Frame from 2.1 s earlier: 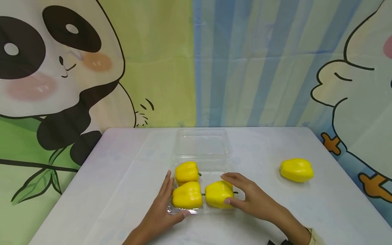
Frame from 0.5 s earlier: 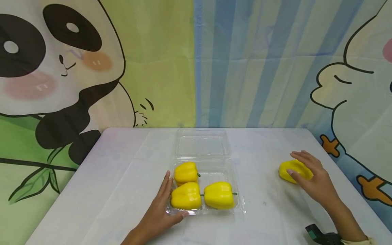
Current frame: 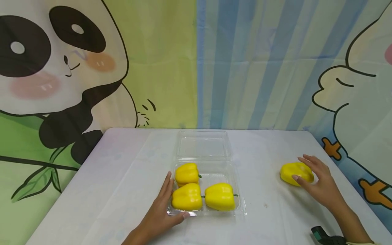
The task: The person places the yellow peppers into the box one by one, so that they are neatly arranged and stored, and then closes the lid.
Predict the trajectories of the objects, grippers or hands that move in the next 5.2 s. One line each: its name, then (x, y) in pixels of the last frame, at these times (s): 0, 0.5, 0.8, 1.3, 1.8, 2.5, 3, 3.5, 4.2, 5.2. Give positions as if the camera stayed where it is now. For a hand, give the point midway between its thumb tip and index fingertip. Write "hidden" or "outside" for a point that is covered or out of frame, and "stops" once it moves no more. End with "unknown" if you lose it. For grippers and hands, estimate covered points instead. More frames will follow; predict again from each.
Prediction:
yellow bell pepper: (296, 174) (297, 174) (295, 174) (295, 173) (294, 166) (281, 165) (268, 163) (260, 163) (248, 168) (231, 168)
right hand: (296, 168) (298, 171) (297, 172) (297, 172) (299, 165) (286, 166) (273, 166) (264, 165) (253, 167) (233, 167)

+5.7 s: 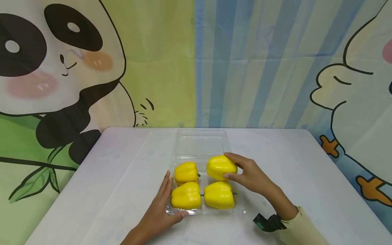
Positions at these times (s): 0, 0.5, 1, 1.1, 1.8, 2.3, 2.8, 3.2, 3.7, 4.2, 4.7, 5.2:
yellow bell pepper: (222, 167) (217, 171) (215, 172) stops
right hand: (223, 167) (217, 169) (216, 169) (215, 170) (215, 172) (215, 172) (217, 167) (231, 148) (235, 148) (232, 144) (229, 144) (230, 138)

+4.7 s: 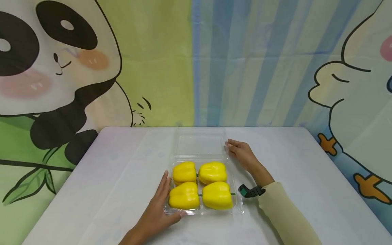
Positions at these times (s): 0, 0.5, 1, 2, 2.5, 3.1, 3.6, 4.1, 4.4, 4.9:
clear plastic box with hinged lid: (202, 174) (201, 171) (201, 169) (202, 180) (202, 182) stops
left hand: (176, 195) (176, 195) (176, 195) (176, 194) (175, 195) (175, 194) (172, 193) (165, 185) (169, 190) (168, 210)
right hand: (227, 143) (228, 137) (231, 135) (236, 159) (234, 165) (236, 167) (234, 167) (235, 168) (237, 173) (238, 189)

